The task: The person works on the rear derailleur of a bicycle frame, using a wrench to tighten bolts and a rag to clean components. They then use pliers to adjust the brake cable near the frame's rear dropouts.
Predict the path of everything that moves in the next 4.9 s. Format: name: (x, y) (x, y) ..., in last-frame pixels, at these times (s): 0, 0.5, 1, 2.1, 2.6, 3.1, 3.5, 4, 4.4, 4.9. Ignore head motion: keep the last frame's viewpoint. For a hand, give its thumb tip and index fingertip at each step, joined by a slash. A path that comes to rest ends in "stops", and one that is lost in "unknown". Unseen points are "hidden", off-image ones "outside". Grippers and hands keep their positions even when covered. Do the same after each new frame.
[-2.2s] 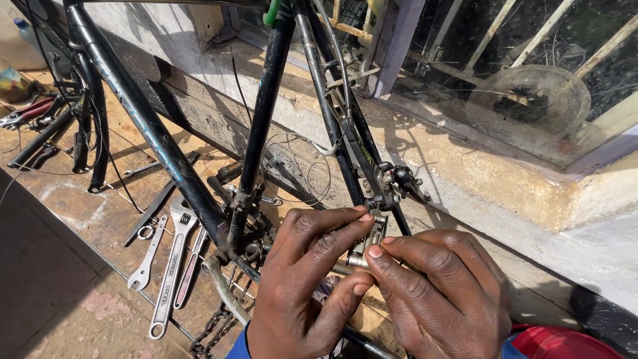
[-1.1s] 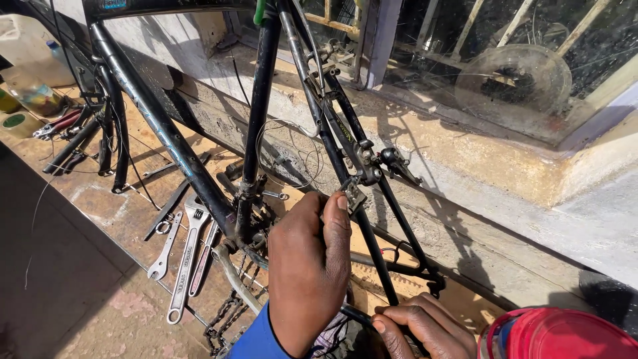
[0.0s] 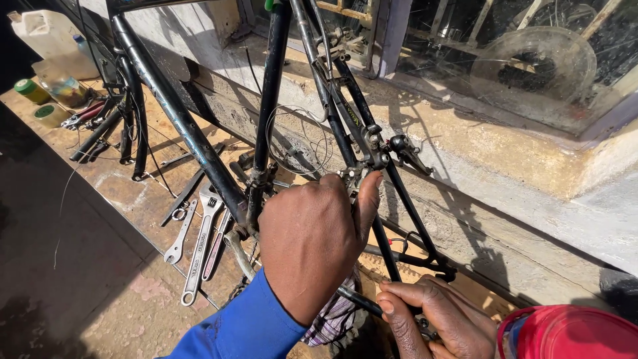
folding hex key multi-tool: (351, 177) (354, 179) (349, 189) (347, 190) (354, 189) (353, 201) (335, 182) (351, 199) (347, 172) (342, 183)
left hand: (380, 180)/(333, 225) (377, 192)/(333, 195) (324, 160)/(366, 226) (364, 181)/(380, 170) (360, 211)/(347, 185) (348, 179)/(372, 199) (349, 188)/(318, 214) (337, 181)/(376, 248) (334, 171)/(331, 225) (323, 179)/(345, 242)
right hand: (388, 286)/(388, 287) (381, 274)/(388, 264) (376, 249)/(381, 243) (356, 195)/(348, 173) (366, 197)/(379, 171) (366, 190)/(353, 174) (349, 182)/(335, 170) (371, 176)/(336, 175) (349, 192)/(324, 151) (363, 171)/(335, 170)

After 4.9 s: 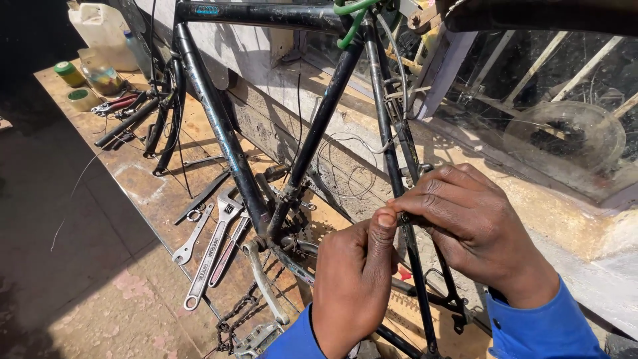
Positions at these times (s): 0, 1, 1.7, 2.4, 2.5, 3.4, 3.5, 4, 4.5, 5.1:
folding hex key multi-tool: (401, 216) (402, 225) (439, 251) (505, 319) (504, 317) (477, 178) (476, 169) (477, 144) (464, 146) (464, 151)
V-brake arm with yellow lettering: (408, 150) (408, 150) (408, 150) (413, 165) (414, 165) (411, 158) (408, 157) (403, 162) (413, 159) (414, 162)
dark V-brake arm with round pivot: (441, 188) (441, 188) (441, 188) (441, 188) (441, 188) (444, 162) (442, 160) (441, 149) (435, 148) (434, 149)
left hand: (389, 212)/(393, 272) (388, 200)/(415, 244) (368, 207)/(376, 233) (411, 146)/(375, 156) (408, 149)/(378, 157) (395, 124)/(406, 126) (388, 120)/(403, 125) (375, 141)/(391, 144) (404, 144)/(399, 136) (400, 139)/(400, 132)
right hand: (422, 209)/(394, 204) (421, 210)/(395, 189) (466, 261)/(395, 226) (494, 322)/(480, 313) (495, 319)/(479, 309) (460, 160)/(447, 157) (458, 154)/(445, 152) (453, 137)/(440, 128) (430, 139)/(427, 119) (431, 145)/(428, 123)

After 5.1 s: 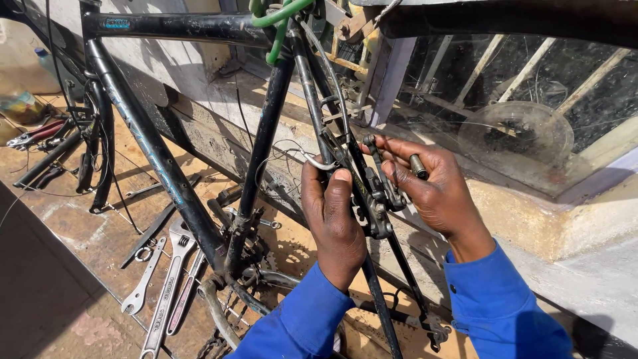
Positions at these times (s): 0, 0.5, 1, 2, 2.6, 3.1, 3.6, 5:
folding hex key multi-tool: (419, 168) (422, 167) (420, 169) (431, 173) (408, 329) (355, 288) (359, 270) (360, 275)
dark V-brake arm with round pivot: (384, 175) (386, 173) (385, 172) (395, 181) (406, 213) stops
left hand: (343, 170)/(345, 157) (359, 157)/(349, 156) (352, 162)/(347, 160) (338, 173)/(305, 161) (410, 345)/(398, 289) (339, 308)/(334, 299) (346, 283)/(345, 283) (345, 258)/(353, 254)
right hand: (383, 164)/(378, 139) (385, 162)/(380, 135) (386, 164)/(381, 136) (403, 166)/(399, 158) (399, 345)/(399, 292) (378, 293)/(366, 254) (370, 259)/(363, 271) (388, 291)/(398, 254)

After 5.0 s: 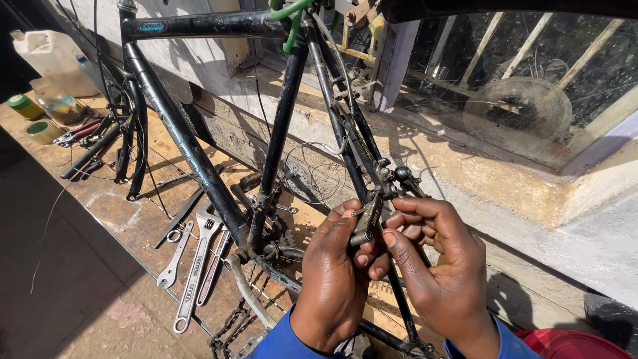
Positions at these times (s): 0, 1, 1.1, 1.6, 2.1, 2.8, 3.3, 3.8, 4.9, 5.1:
folding hex key multi-tool: (367, 223) hidden hidden hidden hidden hidden outside stops
dirty grey-brown rag: hidden outside outside outside outside (393, 341) (435, 283) (422, 277) (387, 285) (387, 311)
left hand: (354, 212)/(361, 209) (308, 245)/(324, 246) (299, 260)/(313, 260) (319, 321)/(321, 339) outside (396, 358)/(395, 358) outside/(401, 344) outside/(410, 355) (379, 356)/outside outside
right hand: (391, 234)/(399, 203) (388, 284)/(328, 238) (389, 297)/(330, 257) outside outside outside/(394, 358) outside outside outside outside

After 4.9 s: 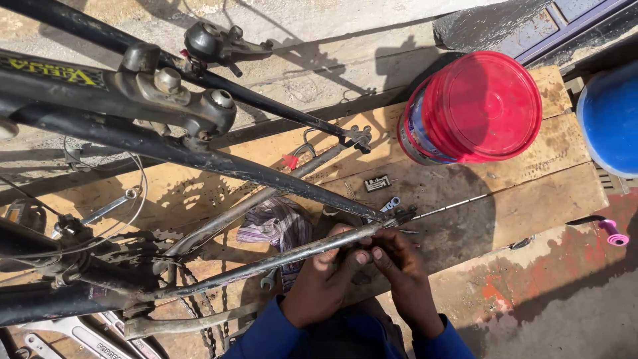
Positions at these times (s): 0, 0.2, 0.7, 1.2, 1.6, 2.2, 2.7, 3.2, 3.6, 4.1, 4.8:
dirty grey-brown rag: (357, 244) (381, 269) (311, 323) (282, 264) (290, 270) (238, 279) (237, 272) hidden (143, 196) (142, 203) hidden
left hand: (366, 251)/(373, 242) (395, 278)/(404, 273) (259, 309)/(267, 287) (195, 259)/(199, 257) (200, 252)/(206, 255) (201, 249)/(206, 261) (197, 252)/(204, 261) (201, 255)/(195, 272) (197, 254)/(197, 266) (203, 252)/(206, 261) (209, 246)/(217, 255)
right hand: (374, 251)/(371, 237) (393, 238)/(367, 235) (342, 278)/(329, 225) (341, 273)/(329, 227) (305, 276)/(307, 233) (349, 263)/(358, 211) (344, 248)/(362, 205) (282, 176)/(276, 166) (347, 161)/(342, 159) (347, 164)/(343, 155) (341, 129)/(348, 121)

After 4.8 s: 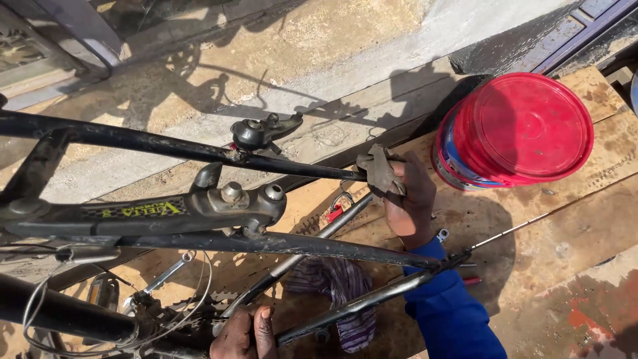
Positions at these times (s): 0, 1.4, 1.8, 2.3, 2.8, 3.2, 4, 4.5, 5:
dirty grey-brown rag: (382, 170) (408, 165) (406, 179) (394, 179) (396, 189) (386, 168) (389, 171) (391, 183) (402, 185)
left hand: (263, 307)/(271, 314) (260, 309)/(260, 325) (264, 307)/(268, 312) (269, 308)/(267, 330) (267, 308)/(266, 330) (267, 306)/(263, 331) stops
right hand: (373, 174)/(379, 165) (400, 194)/(412, 166) (385, 196)/(390, 188) (397, 175)/(394, 183) (382, 204)/(385, 178) (390, 188)/(401, 173) (393, 165)/(390, 162) (407, 159)/(396, 157) (404, 174)/(406, 167)

